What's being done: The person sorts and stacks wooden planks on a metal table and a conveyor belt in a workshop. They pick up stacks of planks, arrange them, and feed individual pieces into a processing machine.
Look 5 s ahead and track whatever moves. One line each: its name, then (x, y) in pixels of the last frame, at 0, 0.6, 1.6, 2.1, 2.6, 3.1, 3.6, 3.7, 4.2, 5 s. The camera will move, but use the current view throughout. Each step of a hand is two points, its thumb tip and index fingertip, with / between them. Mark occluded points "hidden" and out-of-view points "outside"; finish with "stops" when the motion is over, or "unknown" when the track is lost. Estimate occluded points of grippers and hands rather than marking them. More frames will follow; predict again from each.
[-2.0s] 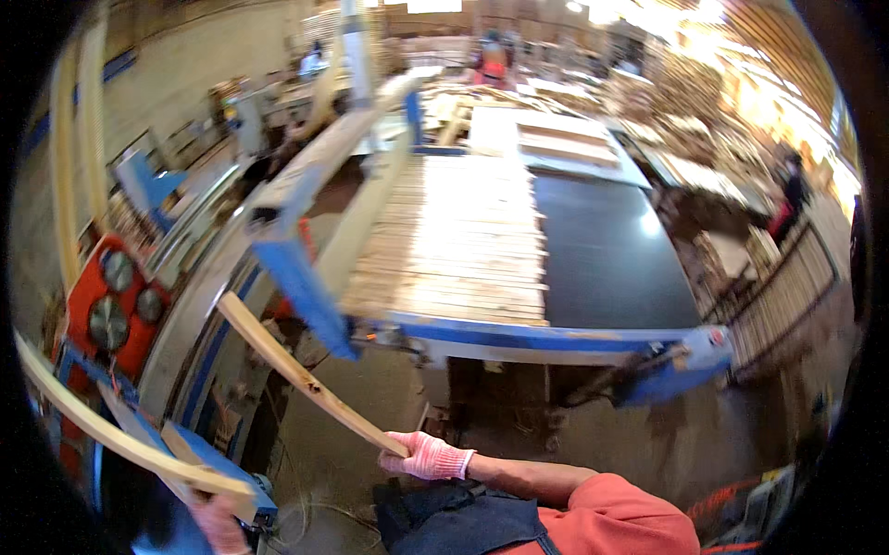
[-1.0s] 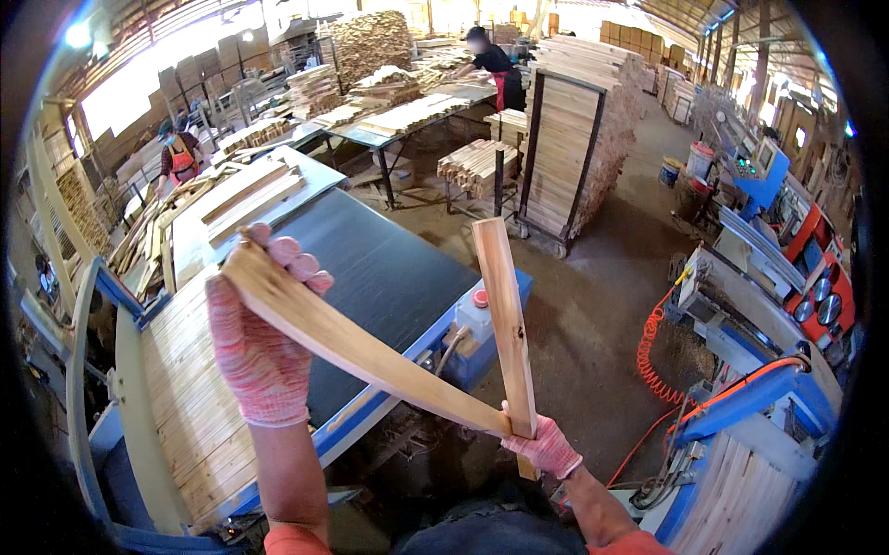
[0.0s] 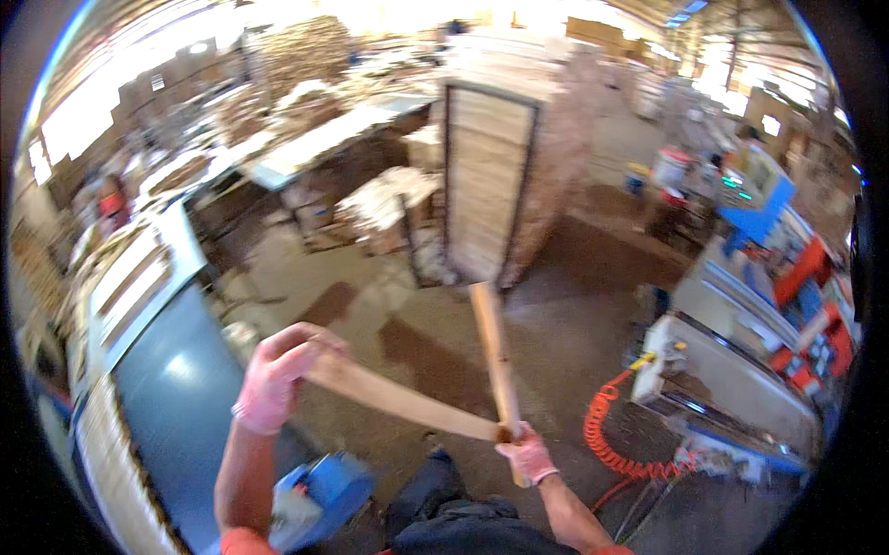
finger-jointed wooden plank: (400, 400) (390, 306) (340, 243) (268, 232) (189, 243) (156, 291) (146, 311) (144, 315) (136, 332) (138, 323)
knotted wooden plank: (499, 377) (451, 298) (376, 228) (317, 219) (228, 233) (154, 273) (138, 294) (138, 300) (132, 317) (137, 321)
left hand: (308, 351)/(331, 346) (314, 251)/(316, 256) (263, 229)/(271, 235) (215, 219)/(220, 221) (154, 228)/(146, 240) (152, 282)/(151, 297) (135, 326)/(140, 335) (137, 326)/(142, 337) (140, 319)/(142, 338) (148, 311)/(137, 326)
right hand: (496, 447)/(501, 427) (473, 357)/(479, 338) (414, 248)/(408, 240) (347, 230)/(341, 229) (260, 231)/(255, 237) (186, 252)/(182, 262) (157, 282)/(154, 287) (154, 287)/(153, 290) (148, 311)/(142, 311) (131, 254)/(132, 247)

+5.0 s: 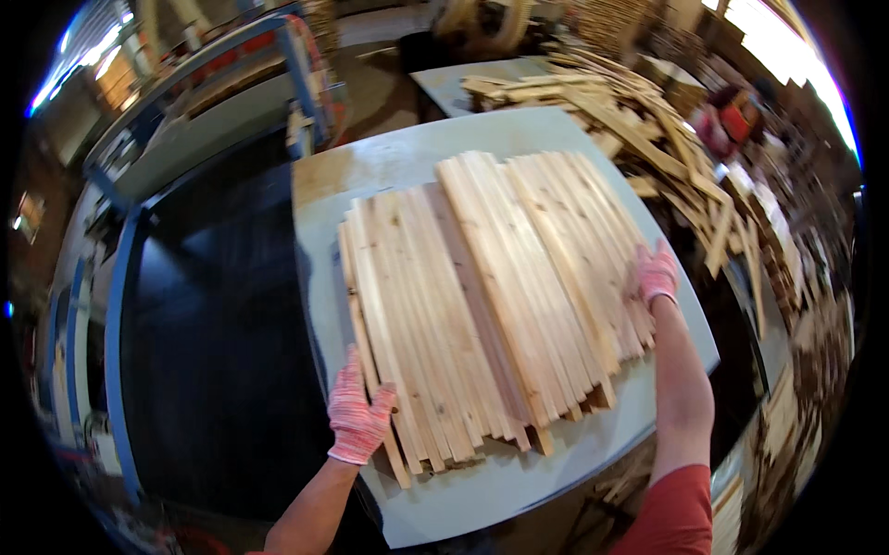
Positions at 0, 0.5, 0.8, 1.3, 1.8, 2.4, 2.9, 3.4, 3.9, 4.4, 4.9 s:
finger-jointed wooden plank: (364, 354) (365, 338) (277, 374) (162, 403) hidden hidden hidden hidden hidden hidden hidden
knotted wooden plank: (375, 347) (375, 331) (285, 367) (167, 399) hidden hidden hidden hidden hidden hidden hidden
wide layer of wooden planks: (479, 305) (483, 307) (399, 338) (237, 390) (178, 395) (182, 389) (182, 389) (182, 389) (182, 389) (182, 389) hidden
small bundle of wooden planks: (521, 284) (518, 281) (417, 325) (216, 387) (154, 397) (147, 394) (144, 401) (319, 403) (262, 384) (301, 430) hidden
left hand: (391, 387)/(356, 349) (412, 392)/(370, 355) (321, 426)/(283, 390) (189, 432)/(164, 416) (148, 432)/(137, 419) (155, 411)/(153, 398) (154, 420)/(149, 396) (332, 426)/(292, 388) (300, 450)/(271, 409) (370, 503)/(384, 472) (562, 545)/(571, 532)
right hand: (642, 247)/(661, 240) (641, 241)/(653, 244) (592, 264)/(597, 275) (378, 353)/(405, 358) (256, 384)/(281, 383) (160, 412)/(187, 407) (161, 414)/(193, 398) (344, 402)/(387, 379) (295, 379)/(333, 354) (411, 522)/(410, 498) outside

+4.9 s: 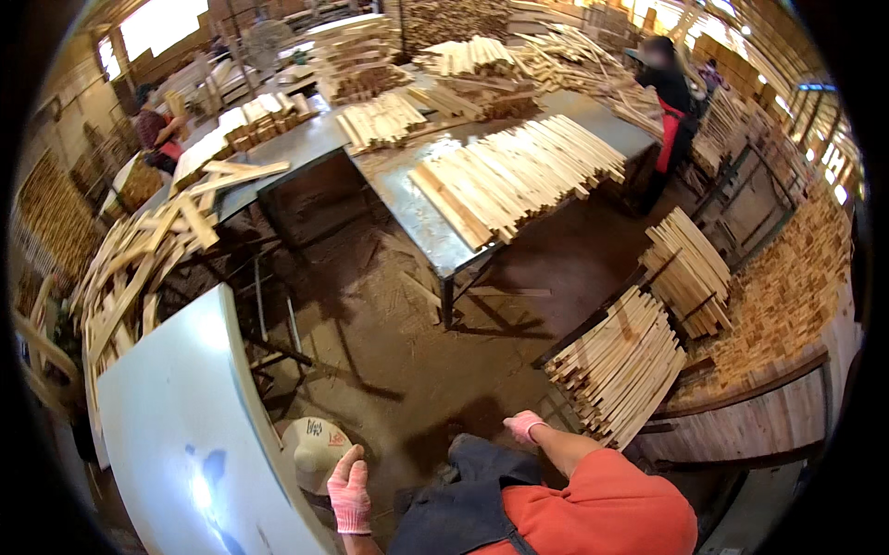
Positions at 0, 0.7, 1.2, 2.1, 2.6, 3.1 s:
left hand: (362, 464)/(357, 449) (415, 302)/(414, 301) (446, 243)/(434, 248) (425, 234)/(414, 237) (422, 221)/(403, 217) (437, 214)/(426, 218)
right hand: (503, 420)/(510, 430) (516, 360)/(520, 366) (533, 243)/(551, 244) (541, 228)/(545, 229) (513, 196)/(519, 190) (511, 201)/(515, 201)

